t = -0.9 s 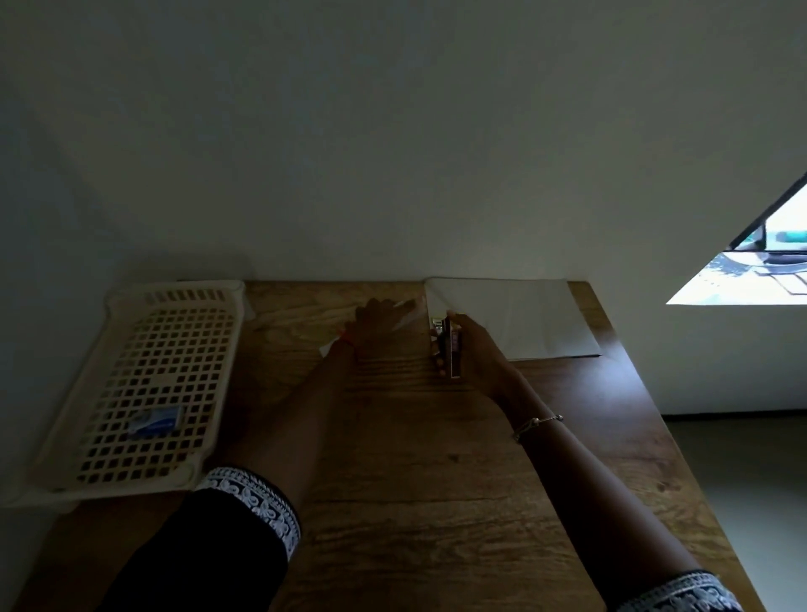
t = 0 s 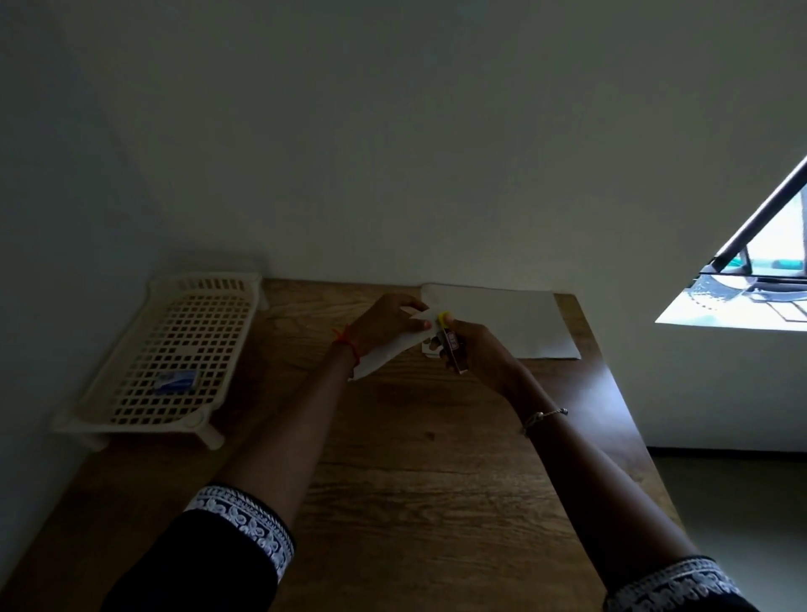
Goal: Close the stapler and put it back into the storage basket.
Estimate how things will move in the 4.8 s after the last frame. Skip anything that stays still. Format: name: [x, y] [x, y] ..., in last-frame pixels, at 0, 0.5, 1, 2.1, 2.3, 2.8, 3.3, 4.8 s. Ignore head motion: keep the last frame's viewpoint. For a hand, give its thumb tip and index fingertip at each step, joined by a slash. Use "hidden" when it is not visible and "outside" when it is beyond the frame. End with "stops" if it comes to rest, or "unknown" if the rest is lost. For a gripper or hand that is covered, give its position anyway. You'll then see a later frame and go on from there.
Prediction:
yellow and metal stapler: [449, 342] [468, 339] [465, 331] [454, 305] [435, 299] [420, 301] [405, 285] [185, 329]
white paper strip: [393, 346] [409, 346] [407, 342] [382, 322] [376, 314] stops
left hand: [428, 323]/[426, 312] [457, 312]/[447, 325] [442, 308]/[436, 322] [388, 319]/[383, 311] [372, 309]/[367, 301] [364, 308]/[364, 302] [366, 293]/[362, 294] [153, 357]/[158, 338]
right hand: [443, 315]/[430, 341] [456, 311]/[447, 330] [456, 303]/[443, 325] [425, 309]/[430, 315] [411, 308]/[421, 311] [400, 314]/[416, 312] [391, 300]/[395, 299] [189, 343]/[201, 337]

